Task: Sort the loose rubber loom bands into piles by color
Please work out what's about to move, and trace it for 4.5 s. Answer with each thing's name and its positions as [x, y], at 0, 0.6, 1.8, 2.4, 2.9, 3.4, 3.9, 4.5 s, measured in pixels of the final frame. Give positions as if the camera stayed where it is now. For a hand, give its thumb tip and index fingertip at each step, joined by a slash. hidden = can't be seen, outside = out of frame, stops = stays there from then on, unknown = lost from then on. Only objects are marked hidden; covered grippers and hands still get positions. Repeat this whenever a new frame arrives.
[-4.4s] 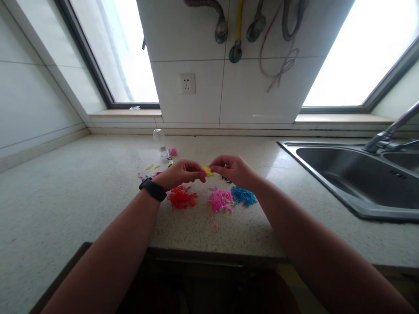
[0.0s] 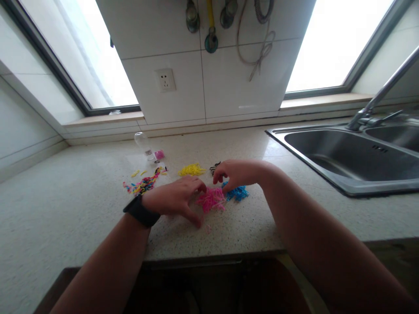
red loom band: hidden hidden hidden hidden hidden [152, 166] [191, 172] [196, 173]
left hand: [203, 229]/[207, 196] [215, 222]/[226, 188] [161, 153]/[167, 155] [148, 177]/[151, 175] [148, 180]/[147, 181] [154, 167]/[152, 169] [191, 173]/[189, 174] [198, 176]/[196, 175]
right hand: [223, 192]/[215, 185] [230, 202]/[223, 191] [221, 161]/[220, 161] [221, 158]/[220, 158] [219, 159]/[219, 160] [216, 163]/[216, 163] [199, 173]/[198, 172] [197, 173]/[198, 172]

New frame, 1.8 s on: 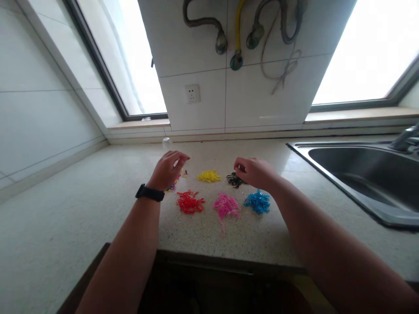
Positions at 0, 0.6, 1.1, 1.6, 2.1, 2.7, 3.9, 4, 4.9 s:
red loom band: hidden hidden hidden [175, 169] [210, 178] [214, 180] [208, 176] [208, 176] [191, 191]
left hand: [186, 158]/[189, 161] [170, 178]/[172, 177] [170, 181]/[168, 181] [177, 171]/[175, 171] [210, 179]/[207, 179] [216, 183]/[214, 182] [207, 174]/[208, 179] [206, 174]/[207, 179] [192, 191]/[189, 194]
right hand: [238, 171]/[237, 171] [238, 168]/[237, 168] [236, 169]/[236, 169] [233, 172]/[232, 172] [217, 180]/[215, 179] [215, 180]/[216, 179] [218, 173]/[219, 174] stops

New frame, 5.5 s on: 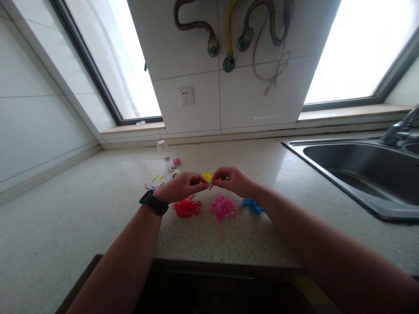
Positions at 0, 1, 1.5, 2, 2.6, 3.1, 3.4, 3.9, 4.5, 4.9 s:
blue loom band: [210, 186] [219, 183] [250, 200] hidden hidden hidden hidden hidden hidden hidden
coral pink loom band: [211, 184] [231, 158] [237, 156] [230, 159] [224, 164] [221, 180] [218, 200] hidden hidden hidden
left hand: [208, 187]/[207, 189] [220, 189]/[218, 191] [251, 200]/[246, 198] [198, 168]/[197, 170] [185, 165]/[185, 169] [184, 166]/[185, 169] [182, 165]/[182, 169] [166, 175]/[164, 176] [163, 190]/[161, 189] [163, 190]/[161, 190]
right hand: [212, 183]/[213, 183] [233, 154]/[234, 155] [240, 153]/[239, 153] [233, 157]/[232, 157] [227, 162]/[229, 161] [222, 177]/[223, 174] [223, 202]/[220, 199] [219, 185]/[220, 186] stops

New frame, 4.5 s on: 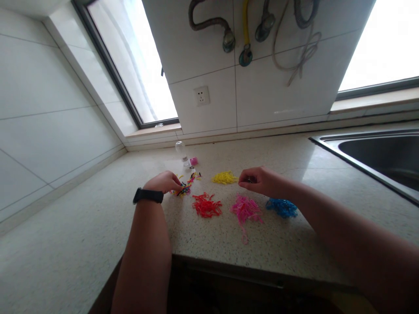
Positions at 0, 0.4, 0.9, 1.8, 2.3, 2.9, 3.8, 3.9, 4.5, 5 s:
black loom band: hidden hidden [183, 178] [226, 175] [231, 178] [237, 165] [247, 178] [247, 179] hidden hidden
yellow loom band: hidden hidden [183, 180] [227, 179] [231, 179] [229, 177] [227, 176] [227, 177] [231, 177] hidden
left hand: [182, 189]/[180, 189] [183, 189]/[181, 189] [184, 181]/[181, 183] [227, 178]/[225, 178] [233, 181]/[231, 181] [231, 179]/[229, 179] [228, 178]/[227, 178] [228, 179]/[227, 178] [234, 178]/[230, 178] [235, 179]/[228, 177]
right hand: [240, 186]/[241, 187] [240, 186]/[241, 187] [240, 187]/[241, 188] [237, 180]/[236, 180] [235, 180]/[234, 180] [239, 169]/[238, 174] [252, 177]/[253, 179] [252, 178]/[253, 179] [232, 179]/[230, 176] [231, 180]/[230, 177]

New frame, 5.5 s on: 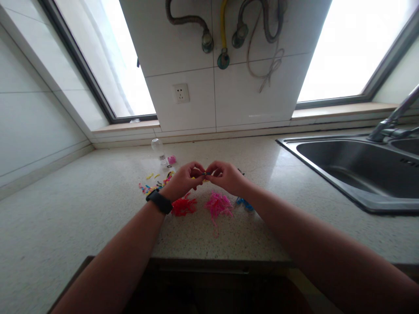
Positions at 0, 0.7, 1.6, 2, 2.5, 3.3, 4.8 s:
pink loom band: hidden [214, 164] [212, 168] [207, 175] [211, 199] hidden hidden
blue loom band: [205, 174] [213, 163] [212, 167] [209, 171] [210, 170] [211, 168] [230, 182]
black loom band: hidden hidden hidden hidden [209, 171] [211, 171] [226, 160]
left hand: [208, 178]/[204, 174] [209, 179]/[207, 173] [209, 179]/[210, 180] [208, 177]/[208, 176] [209, 200]/[209, 201] [204, 176]/[203, 176] [230, 182]/[229, 183]
right hand: [205, 178]/[206, 175] [215, 163]/[216, 162] [213, 167]/[213, 166] [210, 172]/[210, 171] [211, 171]/[211, 170] [212, 169]/[213, 169] [228, 159]/[227, 159]

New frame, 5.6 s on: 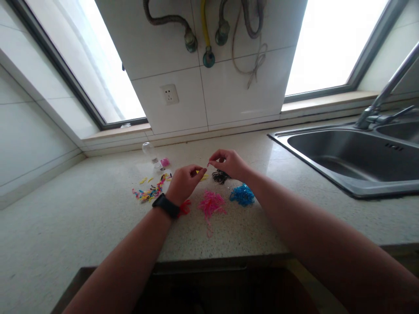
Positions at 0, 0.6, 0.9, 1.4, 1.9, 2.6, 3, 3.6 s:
black loom band: [208, 165] [205, 169] [206, 169] [207, 169] [211, 170] [214, 174] hidden hidden

